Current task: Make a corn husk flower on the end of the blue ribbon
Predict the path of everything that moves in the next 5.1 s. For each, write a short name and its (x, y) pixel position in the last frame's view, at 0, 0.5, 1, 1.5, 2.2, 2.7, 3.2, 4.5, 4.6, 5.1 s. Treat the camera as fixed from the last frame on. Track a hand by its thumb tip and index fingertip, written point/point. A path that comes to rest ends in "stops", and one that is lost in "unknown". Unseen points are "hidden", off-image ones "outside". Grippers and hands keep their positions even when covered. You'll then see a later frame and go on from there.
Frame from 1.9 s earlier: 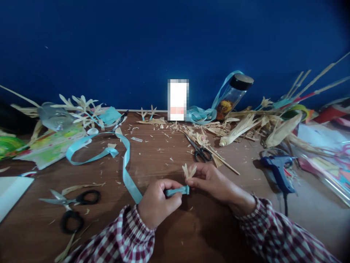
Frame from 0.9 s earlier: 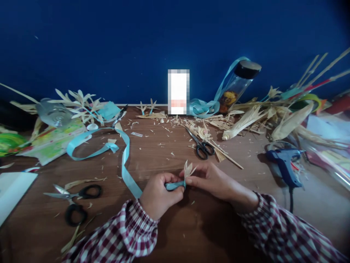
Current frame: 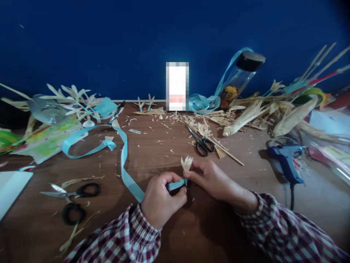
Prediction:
corn husk flower: (186, 164) (188, 164) (183, 167) (185, 164) (189, 159) (190, 157) (186, 159) (184, 163) (182, 162) (181, 165)
left hand: (184, 188)/(183, 188) (183, 185)/(182, 188) (181, 183)/(180, 185) (180, 180)/(181, 182) (179, 176)/(180, 181) (179, 176)/(182, 177) (178, 177)/(180, 179) (178, 179)/(181, 181) (179, 180)/(181, 182) (180, 181)/(182, 184)
right hand: (183, 174)/(187, 179) (185, 173)/(188, 178) (184, 179)/(181, 181) (184, 174)/(183, 178) (185, 170)/(186, 173) (185, 167)/(187, 171) (185, 171)/(187, 174) (184, 175)/(187, 172) stops

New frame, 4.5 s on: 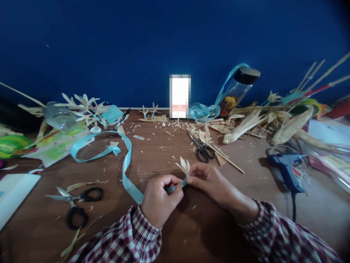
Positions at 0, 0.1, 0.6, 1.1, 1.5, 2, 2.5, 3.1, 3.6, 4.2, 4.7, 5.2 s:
corn husk flower: (185, 169) (184, 168) (183, 171) (182, 170) (184, 169) (181, 169) (180, 169) (179, 169) (181, 166) stops
right hand: (186, 181)/(189, 178) (185, 181)/(189, 177) (184, 184)/(188, 180) (188, 183)/(186, 179) (187, 182)/(186, 182) (186, 184)/(184, 183) (185, 185)/(184, 180) (185, 184)/(183, 178) (185, 180)/(184, 177) (185, 179)/(181, 179) (185, 181)/(183, 173) (186, 176)/(185, 176)

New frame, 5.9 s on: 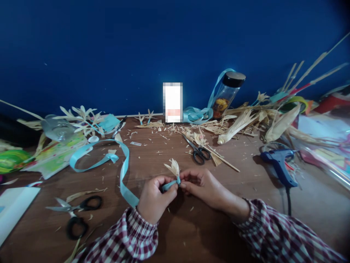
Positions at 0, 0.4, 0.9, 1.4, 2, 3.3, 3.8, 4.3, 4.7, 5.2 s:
corn husk flower: (175, 169) (178, 166) (175, 169) (172, 168) (173, 168) (158, 159) (157, 159) (162, 162) (165, 165) (167, 167)
long light blue ribbon: (125, 167) (122, 166) (122, 168) (121, 168) (123, 163) (122, 162) (134, 159) (135, 160) (135, 163) (135, 163)
black-handled scissors with long blades: (197, 150) (197, 150) (197, 150) (196, 150) (194, 153) (193, 185) (260, 171) (214, 171) (190, 171) (183, 165)
left hand: (177, 186)/(178, 188) (174, 182)/(176, 178) (176, 183)/(177, 183) (173, 180)/(176, 181) (176, 178)/(175, 180) (164, 168)/(161, 172) (165, 170)/(160, 170) (168, 173)/(163, 172) (171, 177)/(167, 177) (172, 176)/(173, 176)
right hand: (179, 186)/(177, 183) (181, 183)/(180, 180) (180, 183)/(178, 179) (204, 158)/(205, 159) (206, 160)/(202, 155) (197, 205)/(189, 188) (264, 200)/(242, 154) unknown

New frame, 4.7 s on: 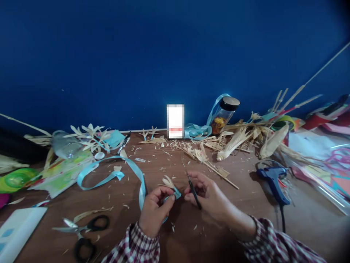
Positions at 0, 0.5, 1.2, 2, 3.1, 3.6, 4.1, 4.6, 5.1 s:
corn husk flower: (170, 184) (172, 186) (173, 184) (159, 178) (161, 175) stops
long light blue ribbon: (142, 183) (142, 183) (140, 182) (135, 179) stops
black-handled scissors with long blades: (193, 191) (186, 185) (186, 185) (190, 211) (187, 215) stops
left hand: (176, 196)/(172, 196) (177, 196)/(177, 195) (176, 195)/(180, 191) (166, 187)/(165, 188) (166, 188)/(168, 185) (167, 189)/(169, 185) (168, 190)/(169, 185) (171, 193)/(170, 187) (171, 193)/(171, 187)
right hand: (185, 197)/(186, 175) (181, 199)/(180, 179) (181, 195)/(181, 179) (204, 225)/(184, 220) (202, 229)/(182, 230) (202, 227)/(183, 228) stops

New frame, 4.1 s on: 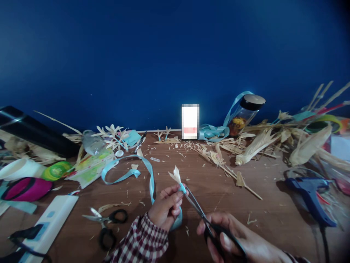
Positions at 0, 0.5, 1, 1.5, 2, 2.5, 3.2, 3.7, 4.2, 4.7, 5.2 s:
corn husk flower: (177, 177) (177, 179) (177, 179) (175, 182) (176, 181) (176, 181) (175, 183) (175, 180) (178, 180) (178, 180) (183, 181)
left hand: (184, 193)/(184, 187) (187, 196)/(185, 189) (187, 196)/(186, 190) (183, 191)/(184, 190) (185, 189)/(181, 194) (186, 193)/(186, 188) (186, 193)/(182, 193) (185, 193)/(182, 192) (188, 195)/(186, 189) (187, 194)/(186, 189) (190, 196)/(187, 195)
right hand: (223, 238)/(199, 235) (221, 238)/(199, 234) (221, 237)/(201, 234) (222, 237)/(200, 234) (217, 235)/(200, 232) (216, 234)/(201, 233) (218, 235)/(201, 235) (216, 237)/(200, 236) (223, 234)/(202, 234) (223, 234)/(202, 235) (220, 233)/(201, 233)

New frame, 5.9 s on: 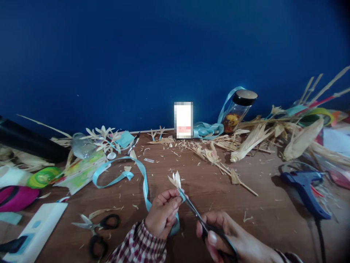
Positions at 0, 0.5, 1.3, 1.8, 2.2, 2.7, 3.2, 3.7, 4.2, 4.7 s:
corn husk flower: (177, 182) (177, 182) (178, 183) (177, 184) (178, 184) (181, 186) (181, 186) (182, 189) stops
black-handled scissors with long blades: (202, 222) (202, 220) (200, 220) (202, 220) (205, 222) (204, 223) (206, 224) (209, 228) (207, 233) (208, 228)
left hand: (183, 197)/(181, 195) (184, 198)/(183, 191) (184, 199)/(178, 199) (182, 199)/(175, 199) (183, 200)/(176, 200) (185, 202)/(180, 204) (186, 202)/(179, 202) (189, 206)/(181, 205) (191, 209)/(183, 209) (188, 206)/(182, 207)
right hand: (208, 235)/(200, 237) (213, 234)/(201, 239) (215, 232)/(196, 241) (216, 227)/(202, 241) (217, 229)/(206, 243) (218, 233)/(203, 245) (216, 233)/(206, 247) (218, 239)/(207, 252) (221, 246)/(208, 255) (217, 240)/(208, 250)

